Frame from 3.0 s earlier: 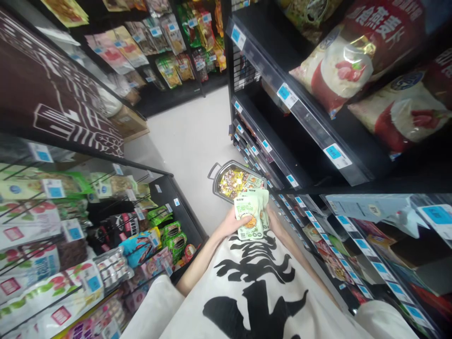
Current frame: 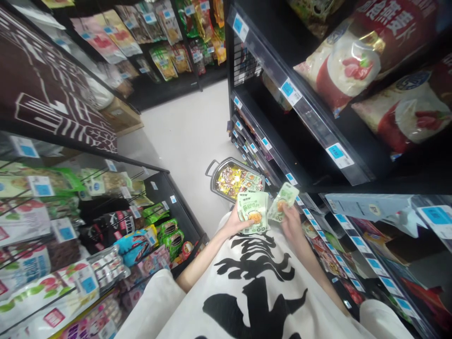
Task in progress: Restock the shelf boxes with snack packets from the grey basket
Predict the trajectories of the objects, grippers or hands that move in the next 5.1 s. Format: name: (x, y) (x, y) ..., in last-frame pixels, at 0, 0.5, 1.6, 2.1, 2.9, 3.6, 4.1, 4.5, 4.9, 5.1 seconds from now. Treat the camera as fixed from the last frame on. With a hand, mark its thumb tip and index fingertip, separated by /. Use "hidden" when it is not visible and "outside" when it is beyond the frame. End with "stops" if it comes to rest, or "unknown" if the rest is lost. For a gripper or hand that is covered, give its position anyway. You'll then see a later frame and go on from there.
bunch of light green snack packets: (254, 213) (256, 209) (298, 245) (341, 305) outside outside outside outside outside outside
left hand: (254, 221)/(247, 196) (256, 217)/(248, 194) (301, 248)/(301, 219) (347, 306)/(344, 269) outside outside outside outside outside outside

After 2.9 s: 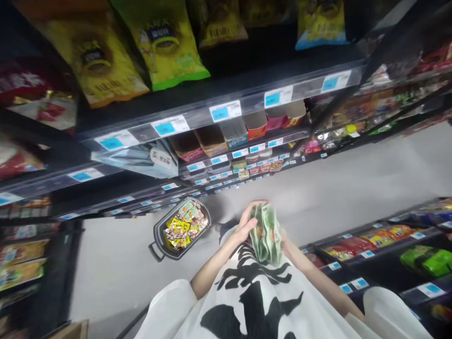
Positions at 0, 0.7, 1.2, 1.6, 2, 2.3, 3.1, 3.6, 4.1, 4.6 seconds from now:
bunch of light green snack packets: (266, 234) (268, 225) (264, 218) (264, 212) (263, 218) (262, 228) (258, 239) (261, 252) (264, 248) (275, 252)
left hand: (256, 219)/(265, 204) (263, 213)/(263, 199) (268, 238)/(261, 212) (267, 230)/(260, 206) (262, 239)/(258, 210) (265, 247)/(265, 219) (263, 231)/(271, 214) (269, 252)/(281, 238) (237, 267)/(251, 214) (265, 266)/(255, 217)
right hand: (267, 233)/(262, 232) (268, 231)/(257, 221) (256, 233)/(258, 219) (256, 227)/(254, 216) (260, 232)/(263, 207) (267, 233)/(265, 215) (267, 229)/(260, 225) unknown

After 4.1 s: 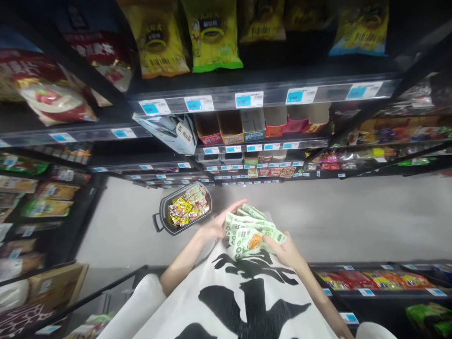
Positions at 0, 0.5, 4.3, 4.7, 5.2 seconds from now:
bunch of light green snack packets: (253, 234) (262, 238) (295, 286) (300, 292) (296, 270)
light green cardboard display box: (253, 172) (253, 172) (307, 258) (307, 269) (293, 253)
left hand: (224, 237)/(249, 201) (249, 245)/(252, 203) (264, 264)/(272, 243) (269, 270)/(280, 251) (258, 249)/(274, 231)
right hand: (264, 236)/(268, 248) (272, 249)/(279, 258) (310, 294)/(297, 281) (314, 296)/(325, 318) (318, 293)/(312, 290)

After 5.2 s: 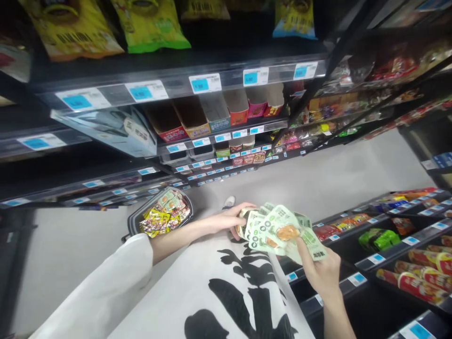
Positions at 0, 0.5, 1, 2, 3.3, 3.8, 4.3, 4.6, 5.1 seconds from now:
bunch of light green snack packets: (281, 233) (260, 224) (249, 218) (237, 213) (242, 206) (236, 210) (238, 206) (238, 203) (236, 199)
light green cardboard display box: (277, 221) (262, 210) (258, 210) (252, 209) (258, 214) (264, 208) (261, 208) (259, 209) (271, 208)
left hand: (247, 227)/(257, 208) (229, 215)/(244, 197) (230, 211)/(244, 197) (234, 210)/(247, 199) (237, 204)/(245, 198) (238, 205)/(248, 195) unknown
right hand: (300, 242)/(296, 243) (273, 235)/(280, 226) (261, 232)/(258, 205) (250, 227)/(243, 204) (257, 204)/(251, 198) (241, 215)/(241, 206) (240, 211)/(234, 197) (244, 206)/(240, 201) (237, 197)/(237, 193)

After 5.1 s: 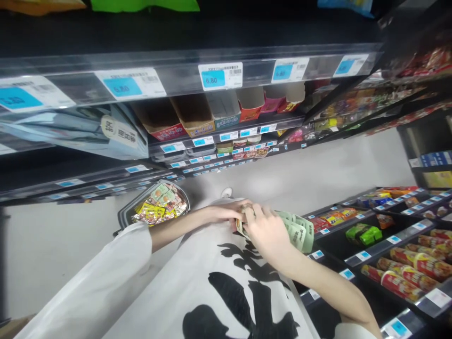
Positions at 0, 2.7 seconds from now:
bunch of light green snack packets: (250, 222) (297, 200)
light green cardboard display box: (288, 232) (307, 217)
left hand: (247, 224)/(257, 209) (289, 210)/(293, 170)

